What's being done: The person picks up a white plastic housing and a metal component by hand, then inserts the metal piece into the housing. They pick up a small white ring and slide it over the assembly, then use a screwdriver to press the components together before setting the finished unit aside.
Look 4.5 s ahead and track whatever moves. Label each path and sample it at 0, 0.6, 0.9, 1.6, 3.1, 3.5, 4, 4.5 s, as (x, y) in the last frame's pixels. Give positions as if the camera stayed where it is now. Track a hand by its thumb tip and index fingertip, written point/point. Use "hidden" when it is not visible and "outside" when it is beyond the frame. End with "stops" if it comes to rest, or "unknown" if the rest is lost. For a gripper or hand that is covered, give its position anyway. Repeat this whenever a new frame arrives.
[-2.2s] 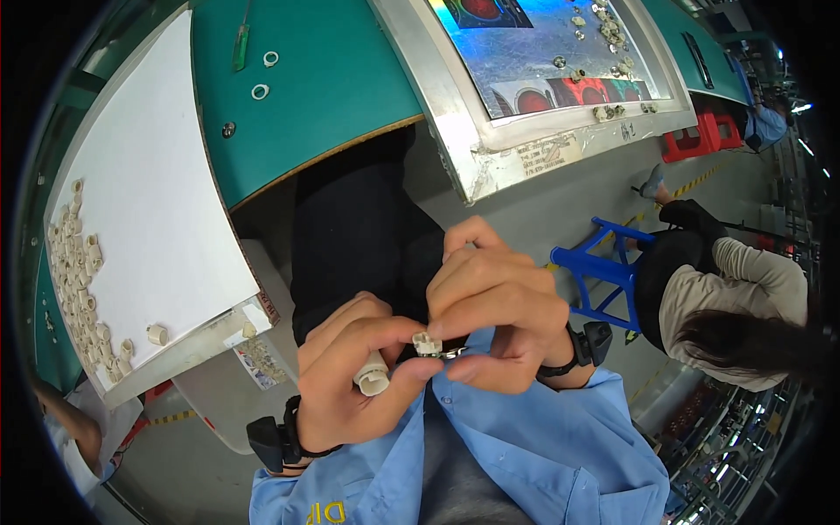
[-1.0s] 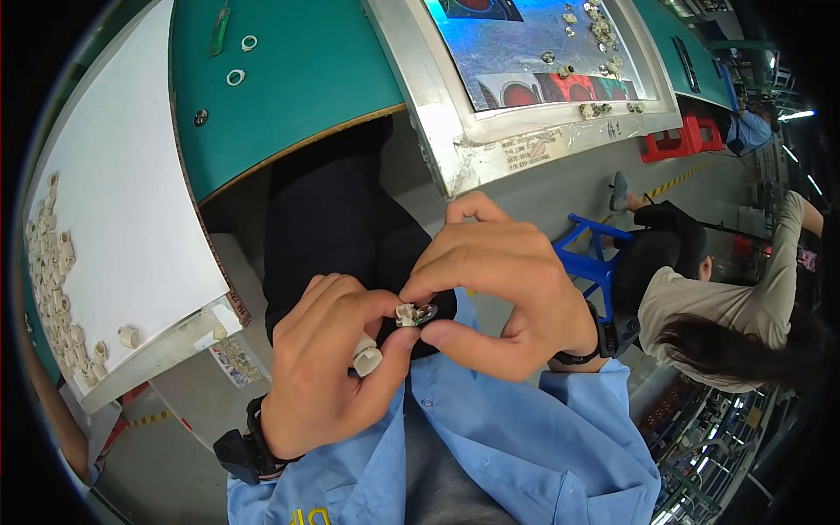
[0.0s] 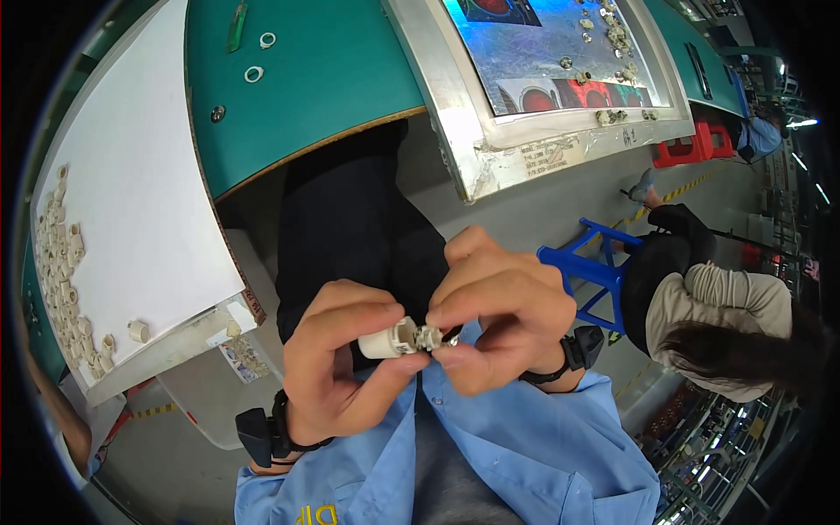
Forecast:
white cylindrical plastic housing: (386, 341) (384, 359) (396, 360) (414, 366) (448, 386) (446, 382) (443, 375) (442, 372)
metal component with white core and shiny disc: (433, 339) (410, 352) (422, 353) (429, 357) (457, 384) (455, 387) (458, 367) (457, 363)
left hand: (423, 357)/(391, 309) (410, 370)/(390, 328) (419, 375)/(404, 323) (433, 368)/(415, 336) (457, 396)/(445, 364) (454, 387)/(450, 364) (463, 371)/(442, 347) (462, 372)/(440, 339)
right hand: (428, 354)/(438, 312) (408, 365)/(414, 332) (423, 367)/(423, 333) (430, 372)/(434, 344) (468, 399)/(466, 365) (463, 394)/(455, 361) (470, 378)/(449, 338) (468, 377)/(446, 337)

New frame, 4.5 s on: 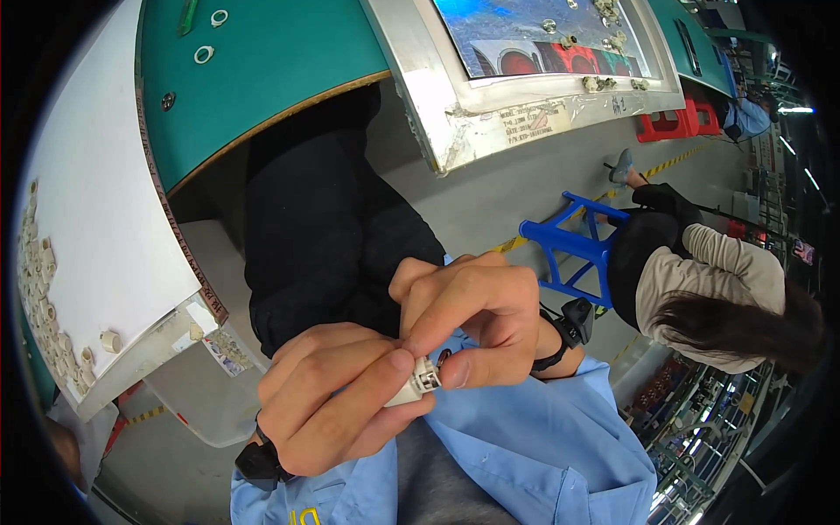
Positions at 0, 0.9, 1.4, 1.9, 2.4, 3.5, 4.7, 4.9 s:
white cylindrical plastic housing: (411, 387) (282, 212) (262, 141) (272, 141) (273, 133) (271, 125) (314, 361) (266, 433)
metal component with white core and shiny disc: (429, 377) (294, 198) (263, 127) (273, 129) (272, 122) (269, 112) (318, 329) (282, 426)
left hand: (438, 383)/(405, 350) (264, 227)/(290, 221) (242, 149)/(279, 143) (242, 138)/(283, 141) (249, 131)/(284, 124) (242, 128)/(267, 123) (341, 377)/(322, 345) (284, 449)/(287, 412)
right hand: (444, 393)/(413, 346) (285, 234)/(283, 198) (259, 144)/(259, 136) (259, 176)/(268, 134) (252, 167)/(276, 130) (254, 140)/(285, 139) (349, 402)/(284, 314) (270, 445)/(216, 366)

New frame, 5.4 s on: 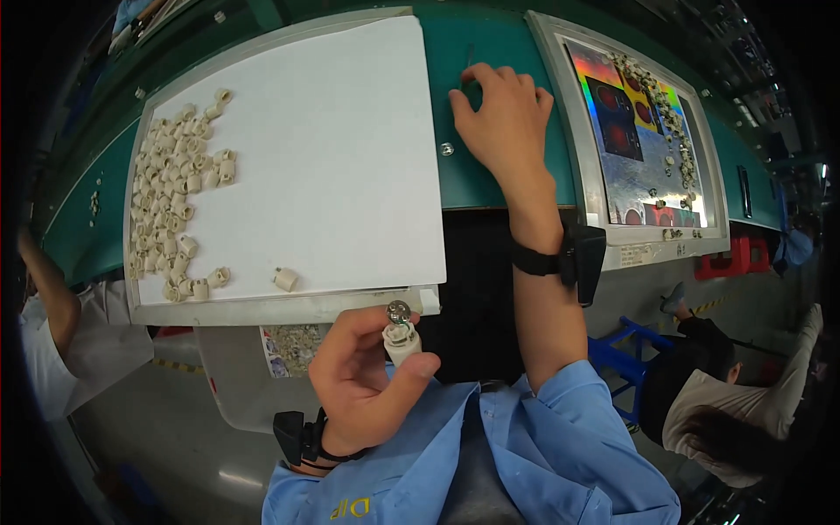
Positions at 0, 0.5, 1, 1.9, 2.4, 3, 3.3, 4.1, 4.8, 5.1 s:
white cylindrical plastic housing: (402, 345) (420, 340) (497, 341) (237, 7) outside outside outside outside hidden hidden
metal component with white core and shiny disc: (399, 318) (421, 314) (496, 316) outside outside outside outside outside hidden hidden
green-handled screwdriver: (470, 76) (487, 78) (514, 122) (508, 121) (504, 134) (500, 140) (500, 141) (493, 138) (507, 136) (501, 125)
left hand: (430, 358)/(406, 309) (443, 354)/(422, 308) (531, 352)/(508, 308) (206, 87)/(211, 80) outside outside outside outside outside (644, 343)/(714, 192)
right hand: (467, 93)/(480, 79) (499, 88)/(497, 78) (560, 144)/(547, 137) (569, 118)/(569, 125) (546, 98)/(549, 103) (539, 101)/(545, 101) (541, 101)/(547, 99) (547, 88)/(554, 85) (575, 131)/(579, 137) (564, 140)/(572, 149)

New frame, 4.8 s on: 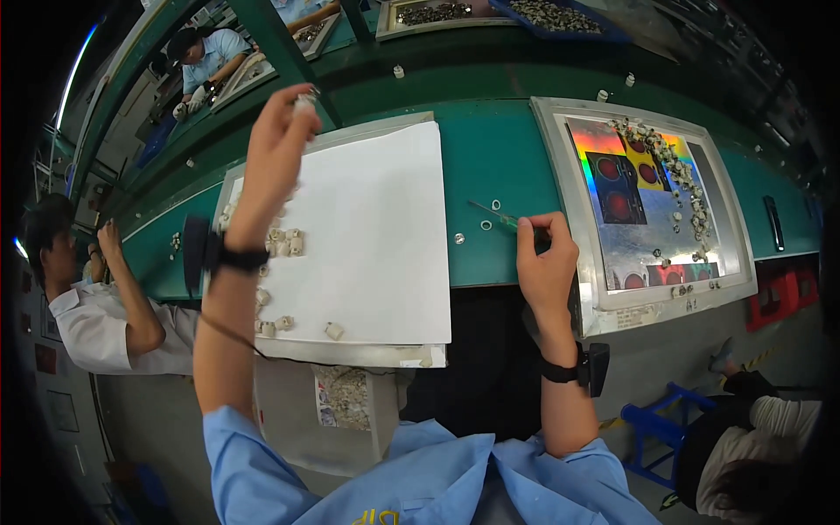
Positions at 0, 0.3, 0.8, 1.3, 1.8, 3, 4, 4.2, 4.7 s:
white cylindrical plastic housing: (304, 109) (392, 348) (515, 266) (484, 45) (475, 66) (410, 129) (410, 129) (410, 129) hidden
metal component with white core and shiny disc: (308, 97) (398, 318) (520, 235) (489, 42) (475, 59) (412, 122) (412, 122) (412, 122) hidden
green-handled screwdriver: (505, 220) (501, 211) stops
white cylindrical plastic housing: hidden hidden hidden hidden hidden hidden (503, 380) (494, 394) (515, 354)
metal component with white core and shiny disc: hidden hidden hidden hidden hidden (637, 236) (530, 385) (522, 398) (533, 362)
left hand: (307, 106)/(311, 94) (402, 323)/(374, 276) (499, 276)/(483, 226) (463, 54)/(453, 46) (442, 72)/(435, 58) (307, 237)/(301, 226) (518, 384)/(527, 374) (515, 400)/(519, 394) (525, 364)/(530, 364)
right hand: (525, 219)/(531, 223) (518, 227)/(526, 233) (515, 223)/(523, 217) (588, 331)/(592, 319) (697, 209)/(700, 193) (633, 248)/(637, 237) (520, 393)/(535, 380) (524, 410)/(530, 396) (537, 368)/(542, 353)

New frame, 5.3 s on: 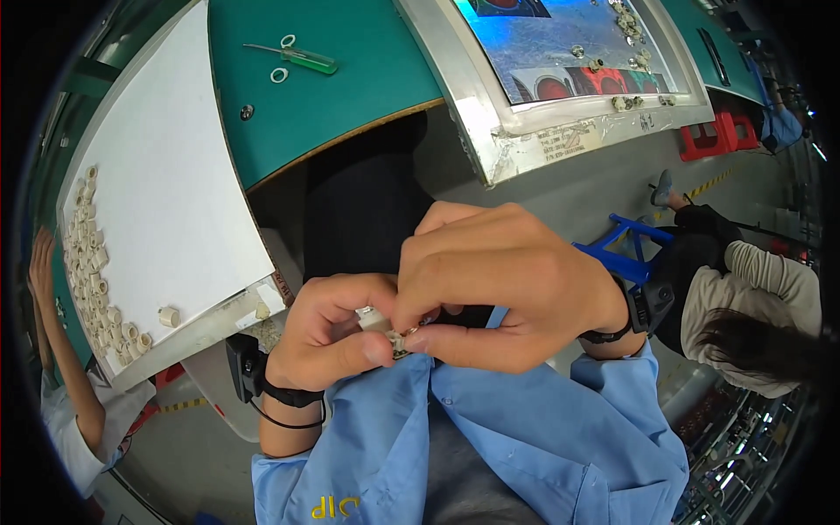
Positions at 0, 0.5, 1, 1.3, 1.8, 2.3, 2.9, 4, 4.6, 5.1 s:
white cylindrical plastic housing: (373, 320) (364, 308) (396, 306) (408, 332) (411, 344) (410, 325) (399, 303) (387, 295) (399, 308) (375, 255)
metal component with white core and shiny disc: (403, 340) (429, 309) (433, 304) (424, 329) (421, 340) (417, 321) (407, 303) (387, 285) (399, 299) (370, 245)
left hand: (384, 350)/(404, 329) (376, 339)/(385, 273) (409, 320)/(396, 278) (415, 333)/(403, 300) (424, 348)/(401, 317) (408, 330)/(395, 312) (395, 313)/(389, 290) (386, 304)/(421, 299) (402, 320)/(428, 299) (360, 256)/(406, 259)
right hand: (422, 336)/(413, 327) (445, 312)/(427, 295) (432, 311)/(426, 284) (424, 325)/(418, 303) (433, 332)/(422, 319) (417, 349)/(412, 316) (417, 335)/(400, 290) (379, 299)/(381, 267) (391, 310)/(388, 284) (375, 276)/(364, 230)

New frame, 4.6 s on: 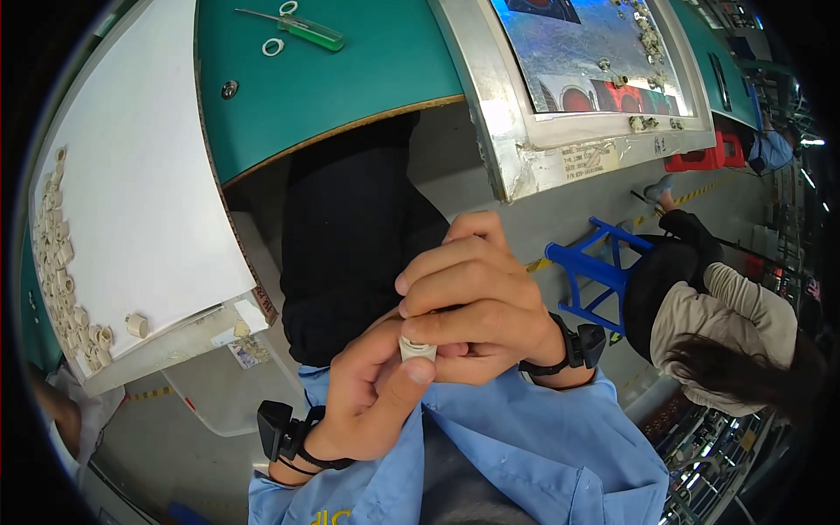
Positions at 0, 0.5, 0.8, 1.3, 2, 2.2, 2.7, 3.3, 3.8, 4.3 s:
white cylindrical plastic housing: (417, 350) (385, 280) (357, 192) (348, 145) (347, 143) (346, 142) (428, 288) (421, 234) (373, 139) (354, 129)
metal component with white core and shiny disc: (417, 340) (379, 266) (356, 177) (350, 135) (352, 133) (349, 129) (429, 261) (427, 209) (383, 121) (359, 113)
left hand: (422, 365)/(449, 337) (370, 284)/(424, 286) (331, 187)/(383, 201) (320, 140)/(359, 145) (326, 140)/(359, 138) (323, 141)/(362, 140) (438, 307)/(446, 259) (436, 249)/(438, 222) (391, 139)/(408, 148) (370, 120)/(385, 139)
right hand: (406, 350)/(410, 327) (381, 301)/(373, 249) (350, 218)/(362, 159) (341, 170)/(360, 122) (336, 163)/(358, 126) (337, 162)/(355, 120) (414, 287)/(443, 251) (417, 260)/(444, 219) (371, 168)/(392, 125) (351, 148)/(375, 111)

